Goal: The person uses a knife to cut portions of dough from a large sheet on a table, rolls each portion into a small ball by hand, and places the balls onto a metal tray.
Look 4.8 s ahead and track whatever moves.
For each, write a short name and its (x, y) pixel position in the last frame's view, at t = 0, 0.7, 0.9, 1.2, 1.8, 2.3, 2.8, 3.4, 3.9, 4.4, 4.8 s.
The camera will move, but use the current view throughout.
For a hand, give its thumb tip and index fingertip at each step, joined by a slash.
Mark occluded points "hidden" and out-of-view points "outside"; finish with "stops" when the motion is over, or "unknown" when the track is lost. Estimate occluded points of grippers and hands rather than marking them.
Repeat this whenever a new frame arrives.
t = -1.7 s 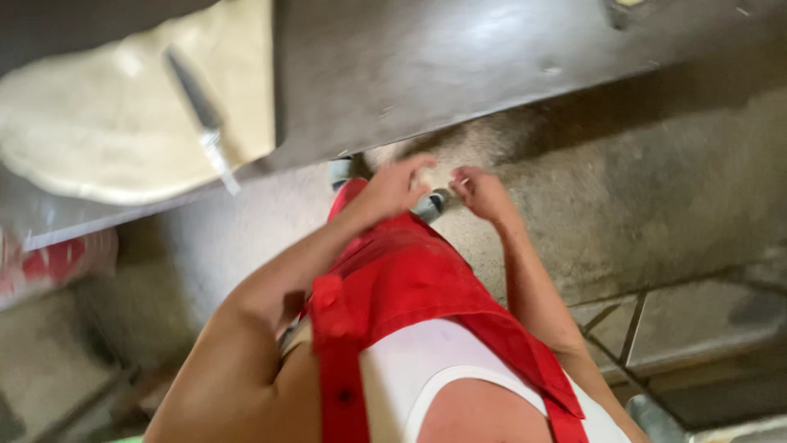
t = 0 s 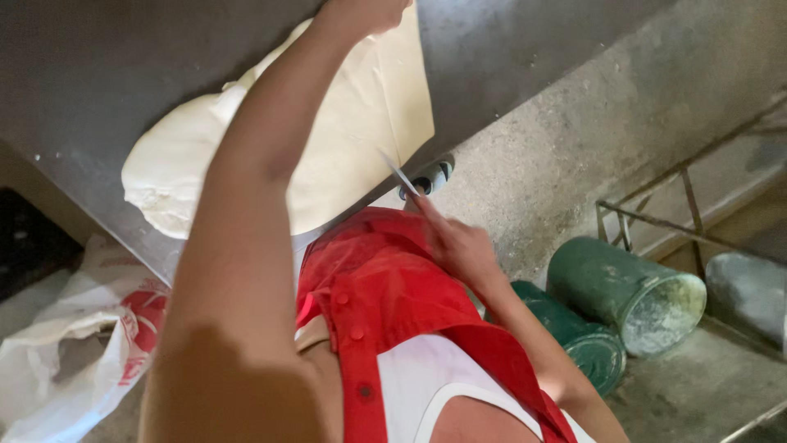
kitchen knife with white handle: (418, 197) (348, 237) stops
long strip of dough: (406, 86) (527, 136) (574, 126) (568, 56) (596, 52) (596, 13) (592, 91) (669, 111) outside (710, 117) (721, 107)
small dough ball: hidden hidden hidden hidden hidden hidden hidden hidden (774, 80) outside hidden
left hand: (398, 12)/(397, 9) (514, 159)/(513, 102) (521, 146)/(532, 92) (535, 90)/(537, 42) (557, 82)/(560, 32) outside (593, 95)/(577, 76) (718, 92)/(752, 42) outside (717, 127)/(754, 95) (736, 105)/(777, 58)
right hand: (425, 234)/(419, 199) (492, 158)/(500, 138) (582, 124)/(587, 96) (564, 80)/(588, 21) (591, 77)/(607, 38) outside (661, 38)/(655, 16) (772, 49)/(778, 52) (781, 60)/(775, 74) outside outside/(785, 62)

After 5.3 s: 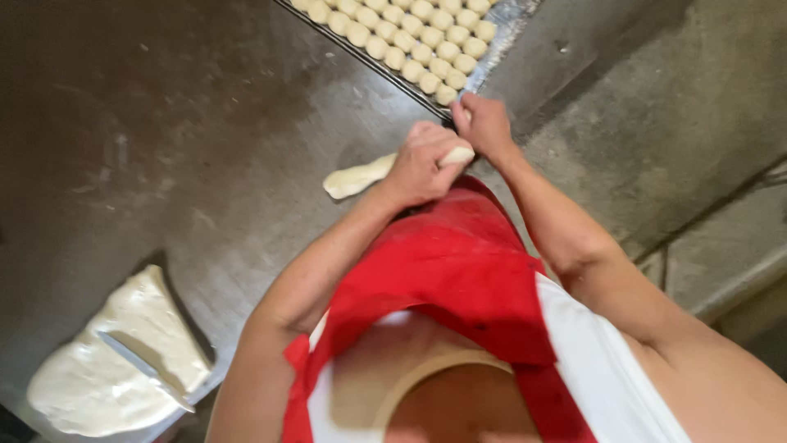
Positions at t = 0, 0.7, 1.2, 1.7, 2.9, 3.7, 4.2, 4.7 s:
long strip of dough: (396, 166) (378, 172) (398, 154) (389, 181) (411, 184) (409, 173) (410, 174) (397, 195)
small dough ball: hidden hidden (464, 120) (545, 25) hidden hidden hidden hidden
small dough ball: hidden hidden hidden hidden hidden hidden (485, 116) (531, 31)
left hand: (457, 160)/(457, 153) (441, 165)/(428, 111) (446, 136)/(448, 121) (457, 177)/(450, 152) (473, 178)/(469, 162) (449, 150)/(453, 108) (462, 170)/(466, 163) (441, 187)/(454, 151)
right hand: (456, 100)/(468, 110) (439, 116)/(440, 119) (447, 106)/(458, 113) (544, 19)/(547, 29) (493, 91)/(514, 86) (450, 117)/(462, 120) (470, 106)/(480, 110) (545, 9)/(552, 4)

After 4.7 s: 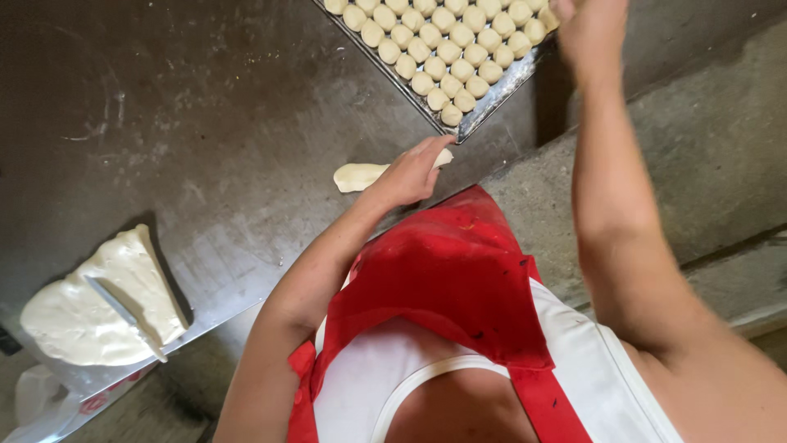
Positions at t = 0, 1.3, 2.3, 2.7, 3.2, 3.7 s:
long strip of dough: (391, 174) (382, 179) (462, 165) stops
left hand: (437, 171)/(454, 135) (437, 175)/(430, 146) (401, 247)/(383, 217) (381, 372)/(368, 358) outside outside
right hand: outside outside (482, 144)/(485, 110) (408, 265)/(402, 246) (406, 431)/(392, 422) outside

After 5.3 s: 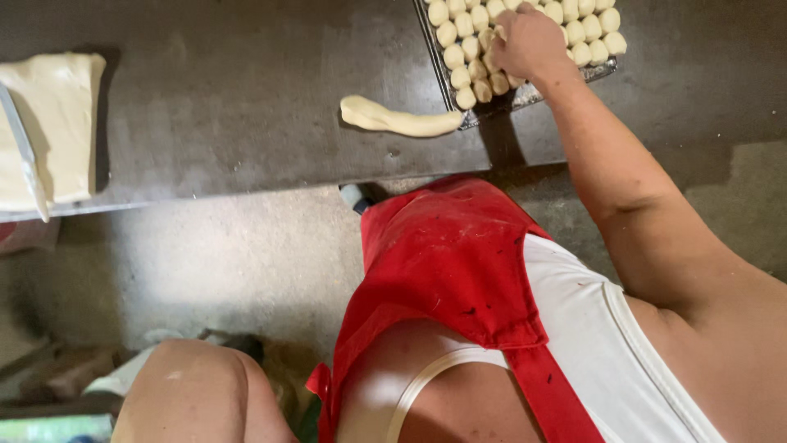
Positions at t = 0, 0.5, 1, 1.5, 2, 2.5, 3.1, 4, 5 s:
long strip of dough: (401, 122) (401, 122) (454, 70) (411, 32) outside outside outside outside outside
left hand: (98, 350)/(31, 339) (317, 22)/outside (443, 69)/(445, 34) (410, 32)/(387, 8) outside outside outside outside outside
right hand: (499, 43)/(510, 33) outside outside (460, 16)/outside outside outside outside outside/(471, 0) outside

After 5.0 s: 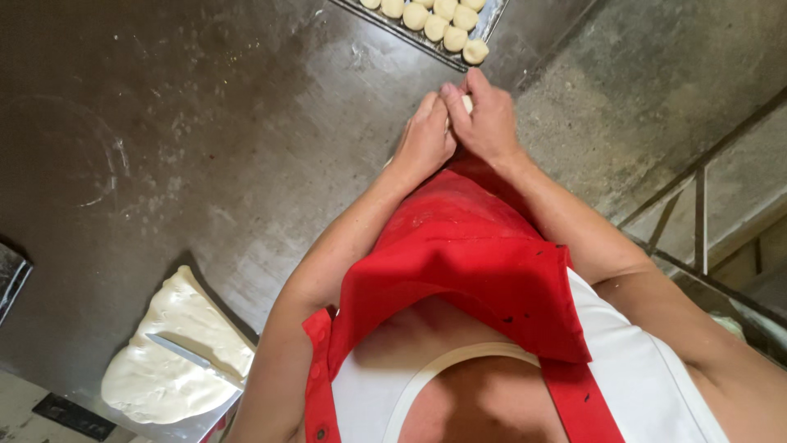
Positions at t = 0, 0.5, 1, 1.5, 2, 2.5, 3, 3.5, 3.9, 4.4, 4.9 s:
long strip of dough: (428, 133) (443, 138) (434, 133) (448, 124) (427, 150) (429, 139) (454, 117) (434, 139) (428, 137) (463, 129) (451, 148)
small dough ball: (466, 103) (492, 77) (505, 65) stops
small dough ball: hidden hidden hidden (515, 99) (508, 51) (516, 50) stops
small dough ball: hidden hidden hidden hidden hidden hidden (533, 105) (519, 12) (536, 48) stops
small dough ball: hidden hidden hidden hidden hidden hidden hidden hidden hidden (492, 105) (506, 20)
left hand: (451, 118)/(453, 98) (469, 151)/(465, 120) (449, 145)/(431, 91) (461, 118)/(464, 102) (461, 163)/(456, 117) (443, 140)/(435, 96) (471, 114)/(475, 103) (454, 160)/(451, 112) (444, 149)/(425, 94) (475, 127)/(481, 111) (474, 159)/(467, 106)
right hand: (447, 89)/(463, 95) (474, 79)/(487, 76) (447, 106)/(457, 106) (457, 88)/(470, 94) (493, 48)/(500, 48) (441, 104)/(448, 106) (472, 72)/(482, 82) (495, 15)/(503, 21) (445, 107)/(445, 106) (478, 92)/(492, 102) (503, 18)/(511, 21)

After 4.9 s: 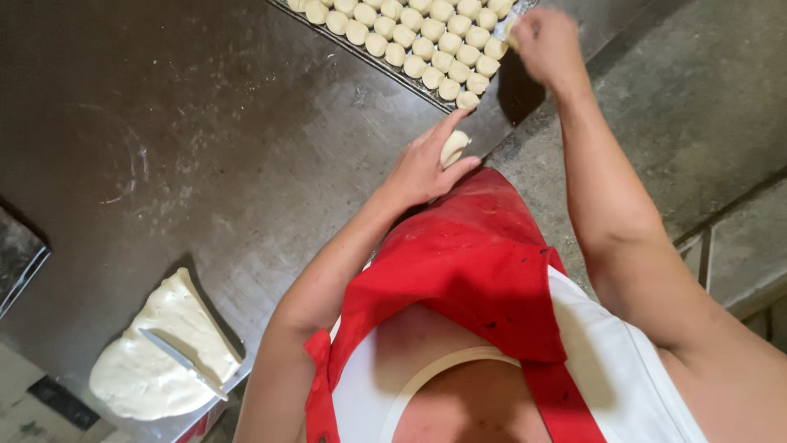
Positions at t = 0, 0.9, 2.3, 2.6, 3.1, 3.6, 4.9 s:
long strip of dough: (451, 149) (493, 119) (517, 86) (542, 87) (506, 85) (529, 74) (433, 64)
small dough ball: (513, 33) outside stops
small dough ball: hidden (526, 101) outside stops
small dough ball: hidden hidden (559, 58) (564, 15) outside stops
small dough ball: hidden hidden hidden hidden hidden (556, 65) outside
left hand: (475, 160)/(466, 108) (502, 118)/(510, 98) (527, 86)/(533, 72) (555, 98)/(553, 72) (505, 101)/(511, 44) (528, 81)/(532, 61) (469, 83)/(432, 73)
right hand: (508, 30)/(517, 32) (509, 77)/(522, 89) (529, 44)/(541, 59) (535, 6)/(551, 12) (524, 24)/(529, 25) (535, 44)/(548, 56) outside

